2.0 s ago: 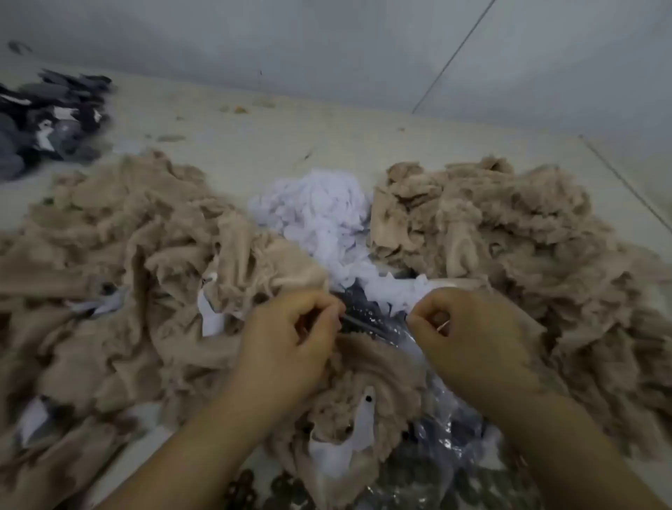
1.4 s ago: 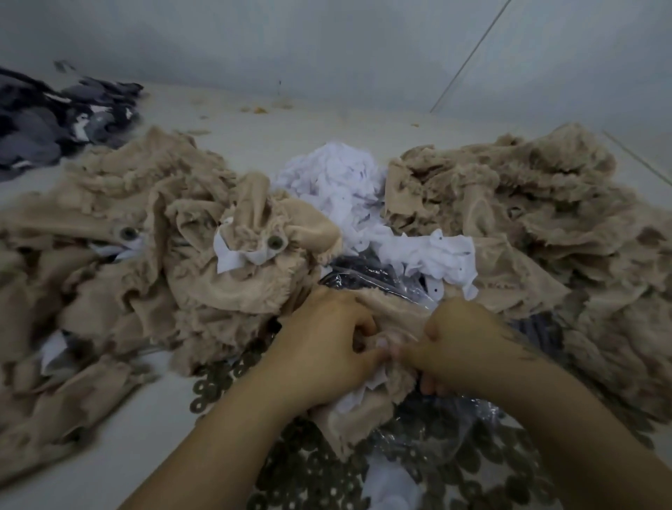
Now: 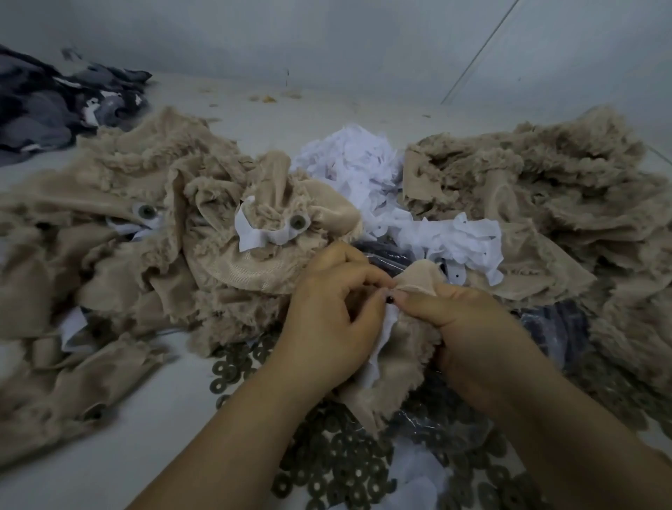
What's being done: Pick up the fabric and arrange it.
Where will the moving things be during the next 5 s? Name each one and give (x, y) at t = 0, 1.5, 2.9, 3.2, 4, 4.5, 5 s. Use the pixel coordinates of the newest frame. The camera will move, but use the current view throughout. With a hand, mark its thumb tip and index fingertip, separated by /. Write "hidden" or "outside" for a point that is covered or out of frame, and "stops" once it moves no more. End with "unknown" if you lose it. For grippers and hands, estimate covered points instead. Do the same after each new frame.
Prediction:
beige frayed fabric piece with white label: (394, 347) (378, 336) (382, 335) (383, 335) (390, 352) stops
left hand: (379, 289)/(393, 288) (306, 361)/(299, 379) (322, 380)/(319, 388) (331, 370)/(334, 376) (385, 292)/(392, 283) (388, 307)/(389, 293) (393, 308)/(391, 292)
right hand: (393, 298)/(376, 300) (405, 276)/(396, 289) (396, 282)/(397, 306) (392, 283)/(402, 311) (389, 291)/(386, 311) (393, 300)/(368, 305) (399, 293)/(377, 302)

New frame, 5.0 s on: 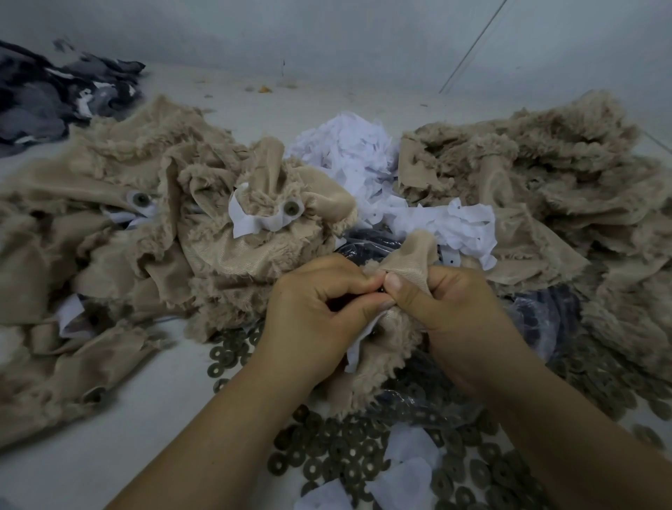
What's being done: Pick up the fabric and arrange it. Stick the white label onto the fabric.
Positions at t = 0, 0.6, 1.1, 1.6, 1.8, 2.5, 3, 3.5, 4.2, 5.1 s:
beige frayed fabric piece with white label: (383, 331) (392, 306) (368, 261) (306, 228) (302, 216) (282, 210) stops
beige frayed fabric piece: (533, 250) (533, 250) (533, 250) (533, 250) (533, 250) (533, 250) (512, 224) (509, 169) (362, 247) (390, 297)
clear plastic bag of dark parts: (425, 379) (425, 379) (425, 379) (425, 379) (397, 324) (411, 323) (436, 339) (436, 344) (418, 365) (418, 365)
dark olive ring washer: hidden (404, 254) (398, 200) (353, 194) (337, 192) (289, 186) stops
left hand: (385, 292)/(383, 276) (399, 292)/(370, 234) (360, 252)/(382, 186) (295, 213)/(277, 209) (314, 210)/(318, 167) (335, 248)/(351, 242) (412, 271)/(424, 265) (459, 259)/(434, 242) (352, 233)/(367, 213) (362, 251)/(388, 261)
right hand: (391, 276)/(370, 286) (417, 243)/(381, 244) (354, 311)/(372, 224) (372, 295)/(365, 260) (391, 275)/(386, 250) (475, 252)/(494, 221) (492, 248)/(520, 219) (512, 217)/(543, 144) (418, 233)/(426, 221) (403, 252)/(426, 228)

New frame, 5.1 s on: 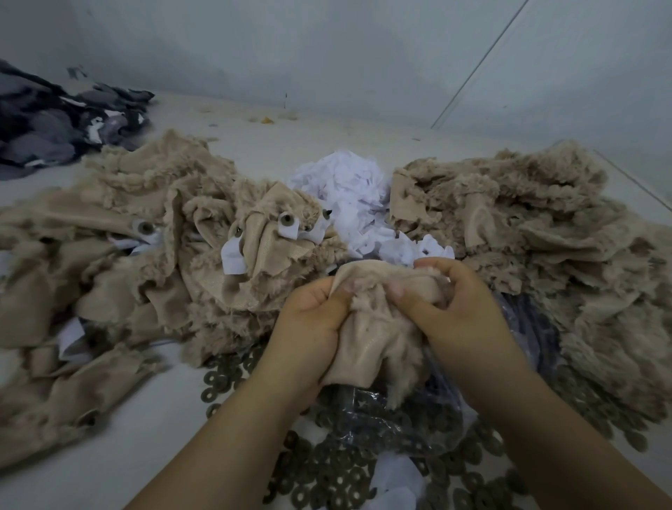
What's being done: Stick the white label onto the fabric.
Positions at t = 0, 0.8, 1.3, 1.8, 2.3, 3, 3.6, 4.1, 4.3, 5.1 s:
beige frayed fabric piece: (378, 326) (363, 308) (394, 284) (390, 284) (401, 307) (385, 321) (385, 326) (390, 330) (391, 331) (406, 322)
left hand: (353, 282)/(377, 292) (353, 282)/(350, 258) (368, 295)/(374, 298) (403, 305)/(395, 353) (379, 295)/(371, 280) (366, 286)/(363, 313) (360, 285)/(357, 320) (380, 302)/(380, 315) (374, 302)/(377, 314) (372, 294)/(379, 306)
right hand: (391, 284)/(412, 262) (390, 283)/(361, 301) (436, 258)/(396, 252) (433, 257)/(380, 258) (416, 271)/(392, 269) (393, 287)/(375, 289) (384, 292)/(358, 289) (384, 289)/(350, 301) (385, 291)/(354, 299) (469, 303)/(469, 306)

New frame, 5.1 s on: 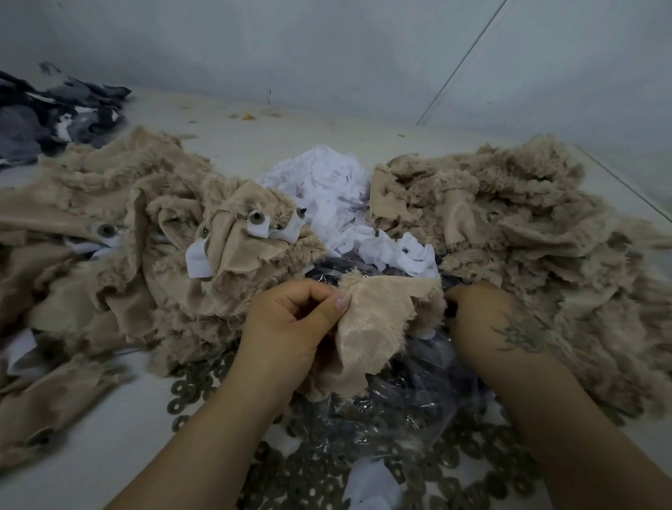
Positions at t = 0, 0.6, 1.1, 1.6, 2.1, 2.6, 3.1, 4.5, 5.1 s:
beige frayed fabric piece: (376, 326) (375, 328) (362, 329) (363, 326) (363, 327) (367, 334) (365, 335) (368, 325) (366, 317)
left hand: (345, 296)/(353, 308) (349, 299)/(355, 309) (348, 295)/(351, 305) (355, 302)/(351, 313) (353, 303)/(342, 316) (347, 306)/(348, 320) (343, 298)/(348, 316) (340, 294)/(340, 324) (337, 287)/(340, 306)
right hand: (450, 300)/(450, 303) (457, 289)/(462, 299) (376, 332)/(373, 344) (365, 314)/(361, 292) (360, 295)/(374, 327) (362, 304)/(361, 298) (362, 302)/(361, 293) (353, 307)/(329, 298) (368, 334)/(345, 297)

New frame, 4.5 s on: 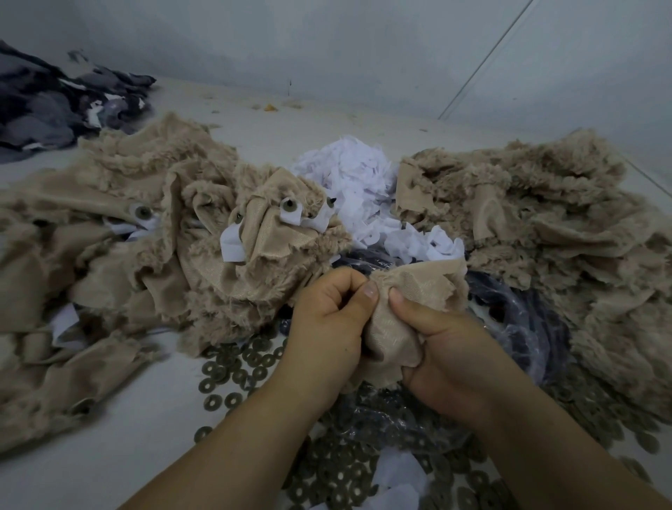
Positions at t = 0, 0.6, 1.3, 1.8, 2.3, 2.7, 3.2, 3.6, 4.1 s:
beige frayed fabric piece: (399, 315) (396, 308) (394, 308) (398, 309) (394, 317) (394, 317) (397, 321) (396, 320) (377, 311)
left hand: (371, 284)/(371, 313) (368, 276)/(372, 296) (374, 281)/(376, 300) (386, 289)/(377, 308) (383, 291)/(382, 306) (375, 294)/(373, 286) (387, 296)/(402, 282) (375, 294)/(386, 276) (444, 458)/(458, 456)
right hand: (385, 297)/(358, 288) (396, 325)/(375, 287) (395, 299)/(392, 287) (395, 302)/(387, 295) (397, 296)/(385, 298) (392, 296)/(396, 280) (390, 296)/(386, 270) (396, 292)/(393, 274) (405, 288)/(401, 273)

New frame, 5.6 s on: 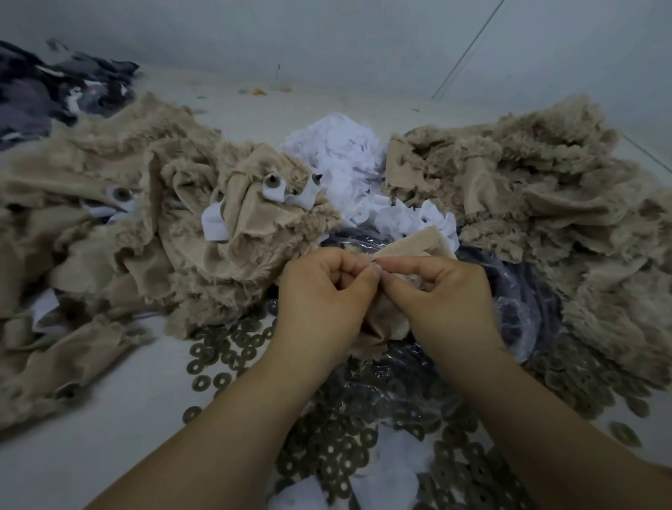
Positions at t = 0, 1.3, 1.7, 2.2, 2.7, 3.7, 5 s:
beige frayed fabric piece: (391, 294) (391, 290) (391, 294) (382, 304) (380, 313) (373, 304) (362, 303)
left hand: (373, 265)/(377, 278) (379, 281)/(381, 282) (379, 270)/(384, 248) (369, 272)/(365, 283) (374, 262)/(368, 281) (336, 245)/(343, 275) (330, 244)/(333, 272)
right hand: (380, 272)/(378, 262) (387, 269)/(370, 267) (397, 257)/(376, 261) (388, 262)/(377, 243) (392, 250)/(385, 236) (422, 262)/(419, 276) (392, 316)/(380, 296)

